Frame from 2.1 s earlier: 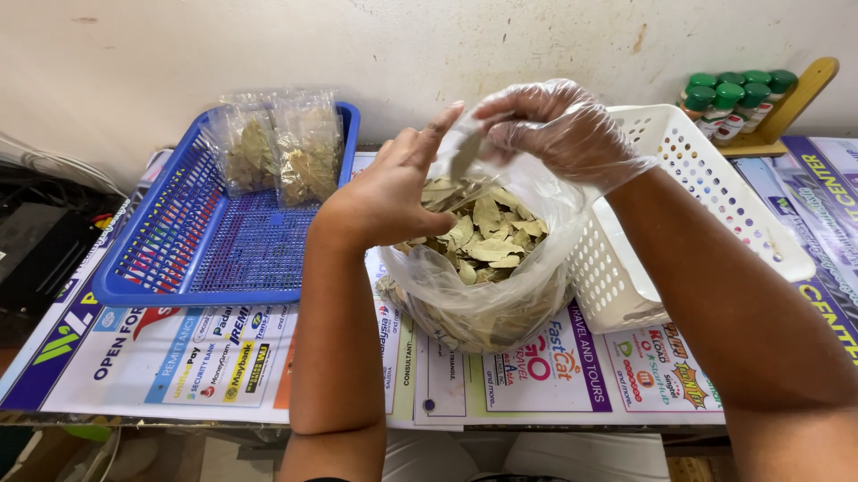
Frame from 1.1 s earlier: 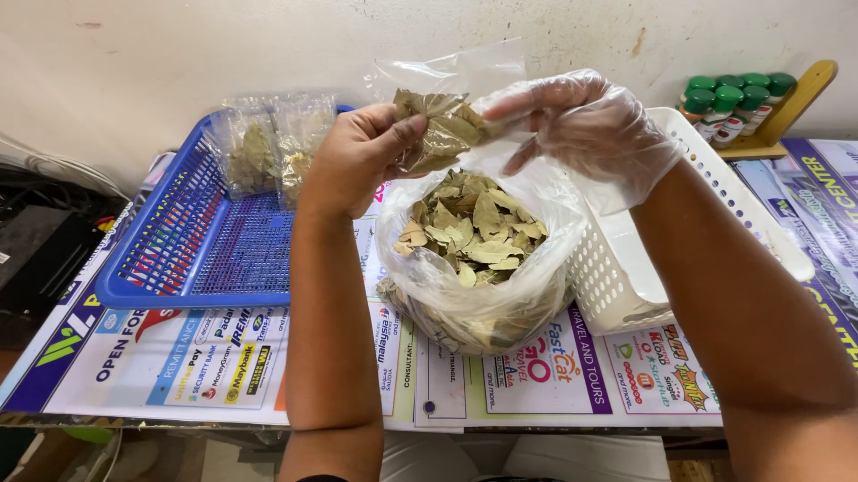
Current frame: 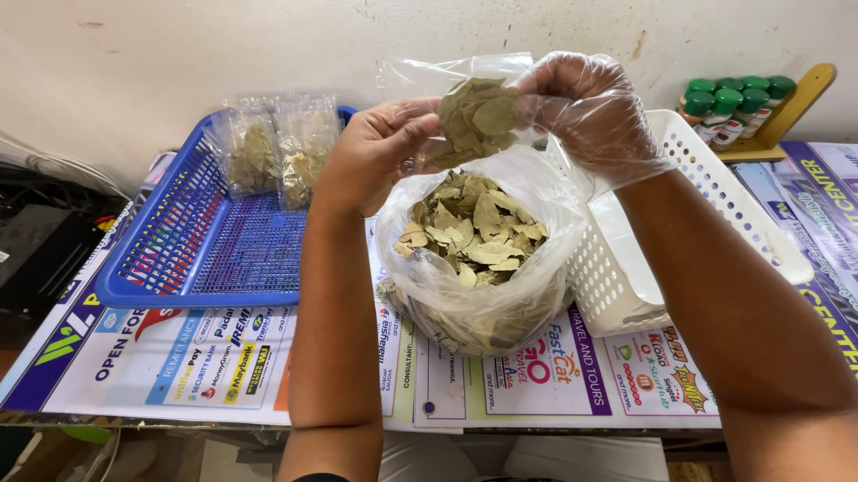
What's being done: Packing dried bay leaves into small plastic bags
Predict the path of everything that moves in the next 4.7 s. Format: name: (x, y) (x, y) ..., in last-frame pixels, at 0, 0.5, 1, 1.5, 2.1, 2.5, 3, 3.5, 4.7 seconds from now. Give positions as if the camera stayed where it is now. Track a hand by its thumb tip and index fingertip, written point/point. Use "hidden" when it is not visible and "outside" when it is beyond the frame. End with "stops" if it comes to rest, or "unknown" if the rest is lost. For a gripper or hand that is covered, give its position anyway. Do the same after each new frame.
small clear plastic bag: (466, 114) (486, 117) (484, 122) (484, 135) (439, 98) (393, 90) (395, 91) (463, 110) (472, 126)
small bunch of dried bay leaves: hidden hidden hidden hidden hidden (482, 207) (491, 165) (518, 84) (509, 104)
left hand: (433, 124)/(450, 109) (471, 134)/(481, 122) (468, 128)/(481, 124) (469, 136)/(472, 151) (431, 108)/(437, 113) (375, 91)/(378, 77) (378, 100)/(380, 81) (449, 126)/(458, 116) (457, 136)/(470, 129)
right hand: (514, 108)/(520, 100) (515, 103)/(535, 82) (508, 92)/(521, 88) (492, 113)/(503, 106) (534, 66)/(528, 69) (492, 223)/(478, 202) (503, 160)/(489, 151) (526, 88)/(539, 74) (531, 99)/(534, 91)

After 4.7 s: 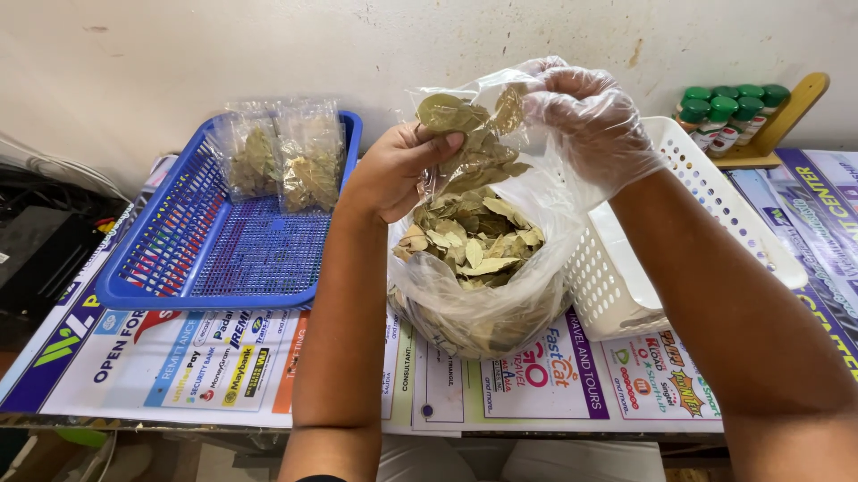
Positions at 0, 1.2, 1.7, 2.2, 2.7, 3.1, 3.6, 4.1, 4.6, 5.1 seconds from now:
small clear plastic bag: (472, 131) (467, 129) (465, 138) (458, 130) (456, 112) (463, 132) (309, 127) (244, 171) (236, 166) (248, 162)
left hand: (456, 141)/(469, 134) (454, 139)/(466, 137) (464, 144)/(474, 135) (462, 127)/(465, 127) (453, 124)/(450, 123) (459, 136)/(411, 71) (295, 108)/(296, 100) (244, 180)/(242, 202) (249, 185)/(212, 186) (260, 191)/(222, 184)
right hand: (530, 106)/(533, 98) (516, 121)/(522, 104) (495, 137)/(495, 108) (487, 148)/(490, 140) (560, 80)/(515, 124) (503, 126)/(514, 124) (501, 123)/(507, 68) (485, 147)/(477, 95) (493, 148)/(483, 110) (484, 166)/(469, 131)

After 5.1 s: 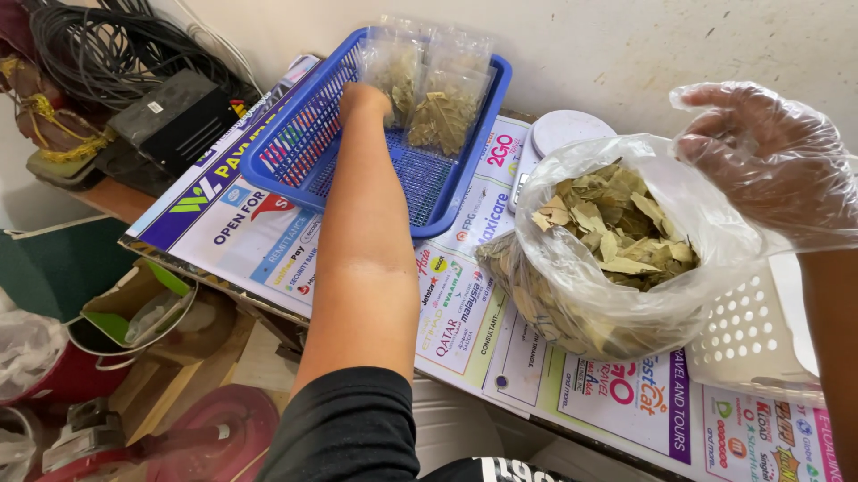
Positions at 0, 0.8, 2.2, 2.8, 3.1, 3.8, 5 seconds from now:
small clear plastic bag: (386, 78) (389, 63) (443, 79) stops
small clear plastic bag: hidden hidden hidden (807, 244) (849, 128) (704, 159) (644, 228)
left hand: (385, 111)/(350, 93) (393, 105)/(385, 96) (658, 242)/(668, 194) (648, 229)/(649, 188) (667, 200)/(653, 159) (708, 143)/(712, 113) (709, 167)/(695, 177)
right hand: (679, 149)/(677, 105) (679, 146)/(673, 120) (805, 242)/(774, 233) (822, 212)/(805, 210) outside (743, 144)/(746, 99) (767, 211)/(713, 232)

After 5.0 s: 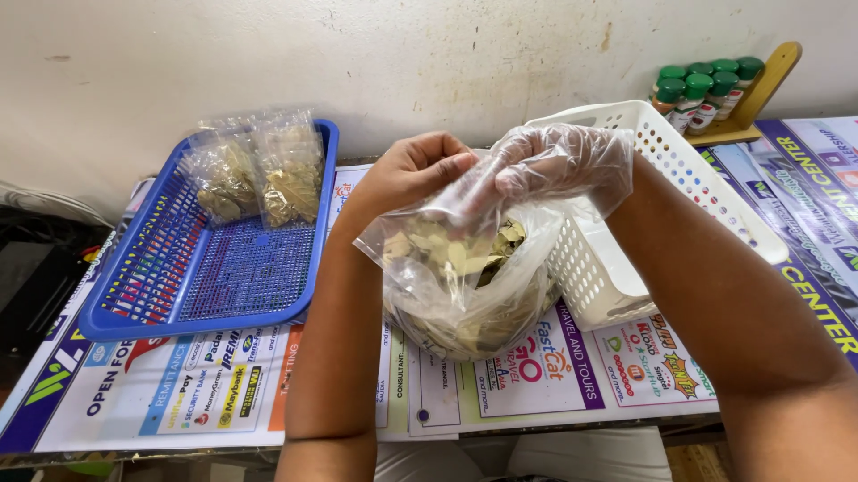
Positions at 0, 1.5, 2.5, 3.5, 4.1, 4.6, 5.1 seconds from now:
small clear plastic bag: (436, 234) (344, 134) (354, 141) (418, 196) (439, 186) (444, 184) (449, 170)
bunch of dried bay leaves: hidden (487, 249) (475, 174) (483, 179) (494, 134) (482, 152) (458, 179)
left hand: (468, 164)/(469, 174) (390, 215)/(333, 81) (376, 226)/(335, 88) (402, 245)/(422, 116) (423, 249)/(441, 124) (447, 234)/(443, 110) (443, 227)/(446, 99)
right hand: (490, 193)/(467, 222) (508, 283)/(489, 261) (484, 178)/(474, 167) (490, 183)/(467, 166) (487, 138)/(491, 109) (467, 151)/(471, 124) (476, 177)/(448, 148)

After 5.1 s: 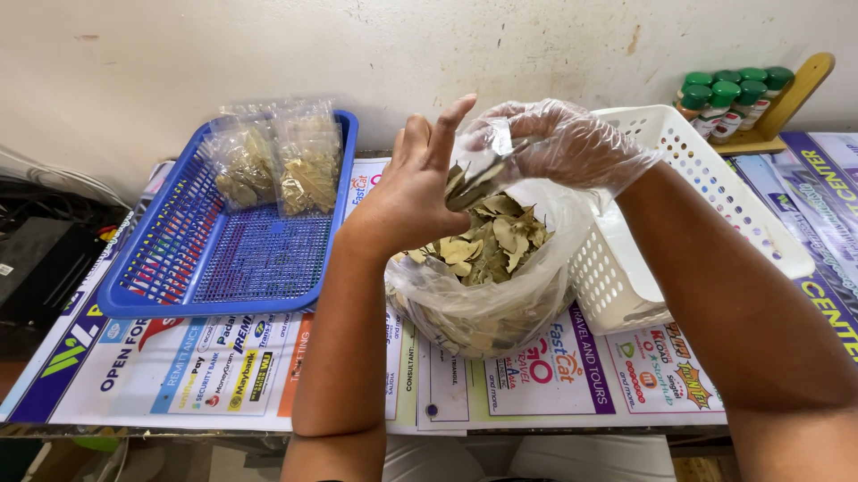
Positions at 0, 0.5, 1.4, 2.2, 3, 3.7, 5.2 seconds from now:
small clear plastic bag: (472, 167) (464, 105) (474, 118) (487, 133) (378, 92) (387, 98) (475, 128)
bunch of dried bay leaves: (480, 177) (477, 127) (489, 134) (491, 141) (383, 105) (388, 112) hidden
bunch of dried bay leaves: hidden hidden hidden hidden (496, 228) (491, 187) (502, 130)
left hand: (462, 224)/(473, 96) (437, 139)/(446, 114) (465, 146)/(465, 123) (478, 157)/(489, 130) (373, 111)/(370, 93) (381, 118)/(380, 96) (474, 145)/(483, 132)
right hand: (499, 176)/(472, 146) (519, 119)/(499, 77) (514, 102)/(524, 107) (503, 115)/(492, 107) (508, 250)/(472, 218) (503, 178)/(492, 161) (511, 110)/(513, 97)

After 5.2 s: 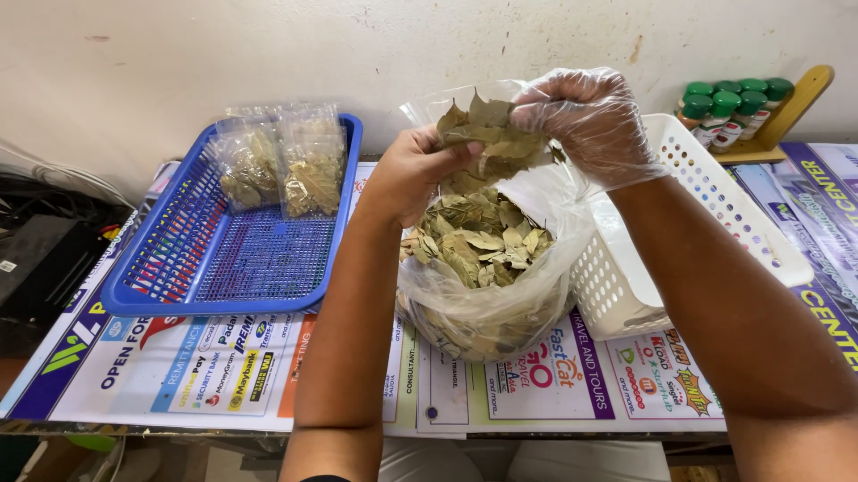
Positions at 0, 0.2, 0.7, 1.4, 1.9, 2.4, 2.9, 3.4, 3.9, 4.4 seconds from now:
small clear plastic bag: (480, 134) (467, 128) (484, 130) (472, 123) (434, 112) (401, 100) (482, 130) (481, 134) (472, 127) (484, 122)
left hand: (478, 151)/(488, 138) (463, 141)/(470, 131) (478, 153)/(489, 136) (461, 139)/(464, 136) (423, 129)/(429, 123) (389, 118)/(396, 103) (478, 151)/(487, 138) (474, 160)/(485, 136) (474, 153)/(479, 138) (450, 124)/(441, 88)
right hand: (515, 117)/(518, 105) (520, 126)/(520, 111) (518, 111)/(519, 95) (520, 108)/(518, 98) (506, 143)/(504, 105) (507, 139)/(505, 139) (520, 122)/(513, 113) (515, 127)/(514, 112) (537, 88)/(517, 111) (524, 102)/(521, 96)

